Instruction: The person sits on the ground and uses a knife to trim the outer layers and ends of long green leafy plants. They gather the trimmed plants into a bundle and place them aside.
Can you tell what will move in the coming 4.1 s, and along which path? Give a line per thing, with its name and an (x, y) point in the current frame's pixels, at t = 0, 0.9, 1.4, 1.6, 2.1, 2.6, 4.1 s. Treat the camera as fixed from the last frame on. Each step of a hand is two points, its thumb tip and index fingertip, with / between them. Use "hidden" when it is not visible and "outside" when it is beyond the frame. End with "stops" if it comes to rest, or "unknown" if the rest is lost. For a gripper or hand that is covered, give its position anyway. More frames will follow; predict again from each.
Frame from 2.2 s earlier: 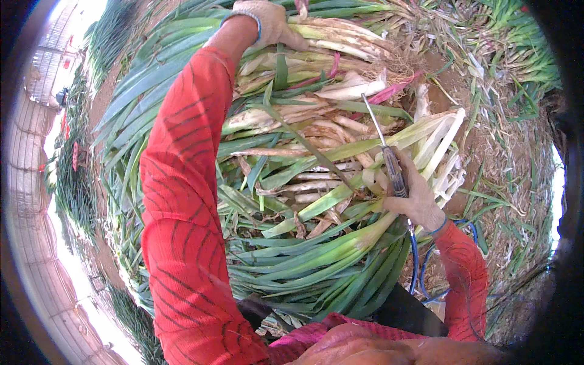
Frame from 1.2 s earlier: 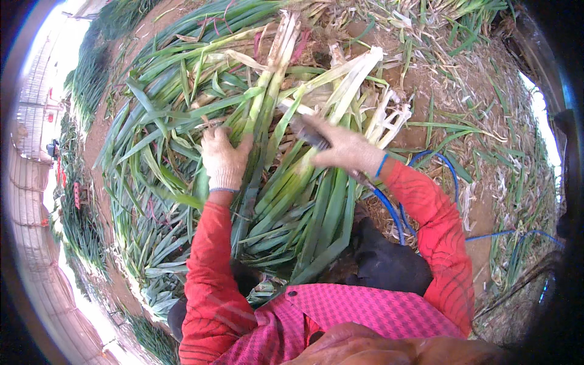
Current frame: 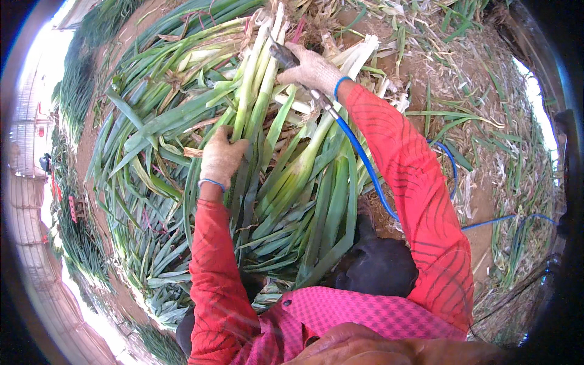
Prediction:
air peeling gun with blue hose: (286, 58) (293, 67) (302, 106) (288, 146) (292, 84) (287, 51) (306, 132)
handful of leeks: (245, 132) (238, 138) (235, 128) (228, 125) (233, 129) (237, 130) (233, 137)
left hand: (243, 141)/(231, 131) (216, 158)/(204, 147) (238, 129)/(222, 114) (225, 123)/(216, 111) (235, 136)/(226, 122) (239, 140)/(234, 125) (239, 126)/(241, 131)
right hand: (280, 82)/(288, 49) (293, 94)/(296, 57) (303, 135)/(298, 90) (297, 174)/(280, 126) (294, 111)/(296, 72) (285, 76)/(288, 38) (310, 164)/(306, 118)

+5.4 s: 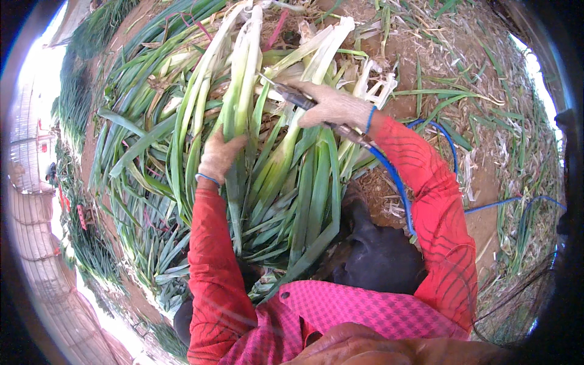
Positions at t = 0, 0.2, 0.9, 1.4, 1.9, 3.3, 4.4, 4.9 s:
air peeling gun with blue hose: (294, 97) (319, 79) (297, 109) (299, 118) (305, 133) (302, 67) (287, 55) (286, 53)
handful of leeks: (224, 128) (235, 134) (219, 130) (227, 130) (236, 134) (240, 135) (217, 139) (217, 143)
left hand: (245, 138)/(235, 123) (266, 145)/(244, 129) (220, 135)/(198, 122) (235, 140)/(222, 135) (243, 139)/(243, 123) (253, 147)/(242, 137) (211, 155)/(220, 140) (210, 157)/(220, 150)
right hand: (303, 121)/(293, 83) (316, 111)/(314, 67) (303, 138)/(298, 91) (302, 148)/(296, 99) (304, 164)/(302, 116) (297, 88)/(304, 61) (285, 77)/(292, 55) (283, 74)/(289, 54)

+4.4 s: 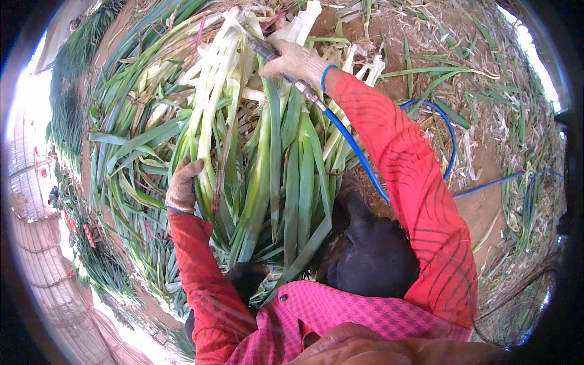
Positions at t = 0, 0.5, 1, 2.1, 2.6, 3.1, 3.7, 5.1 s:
air peeling gun with blue hose: (263, 50) (263, 48) (272, 166) (363, 63) (341, 80) (344, 88) (319, 95) hidden
handful of leeks: (203, 146) (204, 149) (207, 151) (271, 121) (337, 151) (324, 142) hidden hidden
large bundle of peeled leeks: (285, 151) (285, 151) (285, 151) (285, 151) (285, 151) (285, 151) (285, 151) (355, 155)
left hand: (198, 164)/(206, 146) (198, 165)/(208, 156) (215, 162)/(214, 153) (269, 118)/(258, 119) (343, 156)/(337, 144) (308, 125)/(305, 115) (328, 100)/(324, 92) (346, 130)/(319, 118)
right hand: (262, 74)/(269, 49) (260, 70)/(266, 49) (290, 195)/(267, 150) (350, 89)/(357, 53) (340, 118)/(337, 71) (339, 114)/(340, 78) (327, 90)/(324, 55) (379, 145)/(384, 141)

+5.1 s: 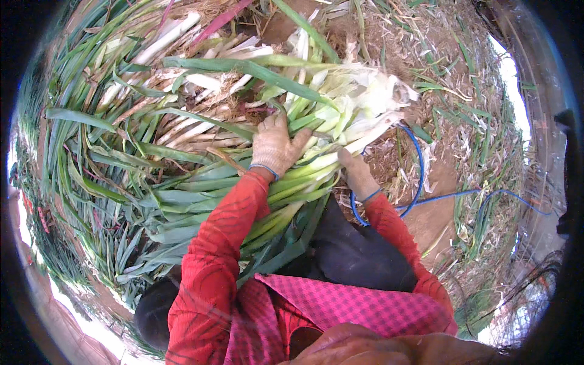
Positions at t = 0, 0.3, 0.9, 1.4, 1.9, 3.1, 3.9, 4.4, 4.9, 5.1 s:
air peeling gun with blue hose: hidden (376, 119) hidden hidden hidden hidden hidden hidden (391, 110) (378, 105)
large bundle of peeled leeks: (310, 155) (299, 137) (300, 143) (243, 176) hidden (138, 266) hidden hidden hidden hidden
handful of leeks: hidden hidden hidden hidden hidden (180, 161) (177, 162) (178, 159) (95, 93) (150, 86)
left hand: (305, 130)/(279, 114) (281, 108)/(268, 113) (280, 120)/(283, 113) (236, 161)/(223, 126) unknown
right hand: (337, 148)/(342, 144) (324, 137)/(322, 135) (317, 157)/(311, 146) (282, 175)/(274, 155) unknown

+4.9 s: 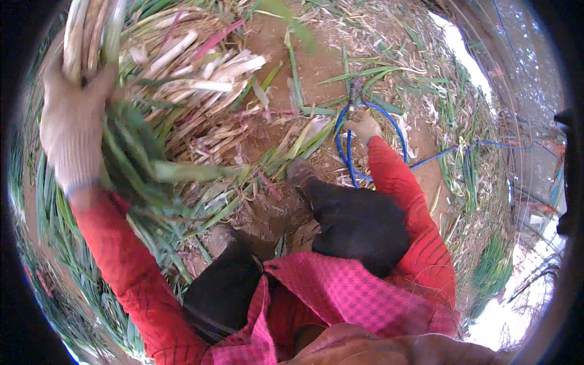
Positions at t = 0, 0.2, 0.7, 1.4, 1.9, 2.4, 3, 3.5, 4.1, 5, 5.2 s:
air peeling gun with blue hose: (355, 96) (343, 95) (299, 31) (204, 81) (221, 69) (218, 131) (200, 95) (165, 42) (198, 78) (188, 161) (202, 168)
handful of leeks: (100, 100) (145, 104) (145, 122) (144, 123) (149, 124) (167, 124) (164, 127) (153, 146) (159, 140) (163, 144) (166, 153)
left hand: (101, 78)/(68, 72) (157, 80)/(125, 53) (177, 78)/(169, 71) (153, 112)/(141, 114) (158, 130)/(145, 120) (168, 108)/(166, 101) (167, 125)/(164, 110) (150, 152)/(162, 135) (165, 139)/(162, 131) (155, 146)/(143, 142) (160, 159)/(149, 141)
right hand: (340, 121)/(352, 109) (336, 116)/(347, 111) (322, 81)/(321, 62) (217, 103)/(209, 61) (216, 99)/(221, 46) (229, 154)/(207, 107) (208, 117)/(194, 73) (171, 64)/(162, 28) (205, 107)/(190, 64) (210, 179)/(170, 145) (223, 189)/(185, 151)

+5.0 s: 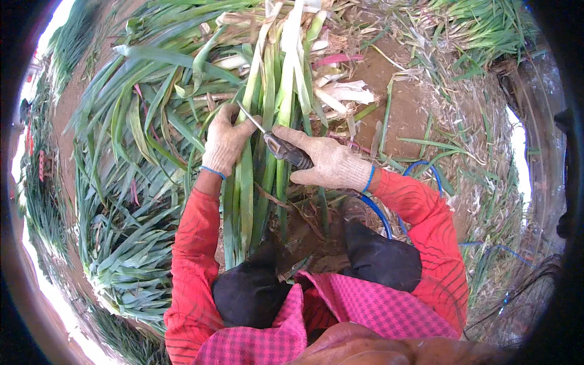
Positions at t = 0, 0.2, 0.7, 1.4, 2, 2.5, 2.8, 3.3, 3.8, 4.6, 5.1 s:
air peeling gun with blue hose: (288, 152) (297, 166) (294, 116) (315, 83) (370, 82) (356, 83) (358, 86) (267, 80) (287, 74) (325, 112) (307, 116)
handful of leeks: (260, 123) (258, 132) (256, 126) (276, 109) (288, 156) (306, 199) stops
few unpeeled leeks: hidden hidden hidden hidden (286, 93) (279, 75) (281, 85) (260, 122) (260, 122) (267, 108) (272, 103)
single thin leek: hidden hidden hidden hidden hidden hidden (296, 59) (132, 119) outside hidden hidden
left hand: (257, 120)/(243, 110) (256, 135)/(248, 113) (247, 137)/(240, 113) (295, 116)/(260, 80) (297, 160)/(292, 125) (286, 48)/(269, 40) (295, 73)/(277, 62) (133, 81)/(135, 73) outside (249, 127)/(230, 115) (268, 112)/(245, 102)
right hand: (299, 179)/(279, 129) (307, 193)/(288, 143) (297, 144)/(287, 96) (311, 110)/(312, 64) (356, 111)/(371, 59) (345, 107)/(357, 65) (348, 110)/(361, 67) (285, 105)/(275, 61) (287, 92)/(277, 60) (326, 136)/(324, 87) (307, 142)/(305, 95)

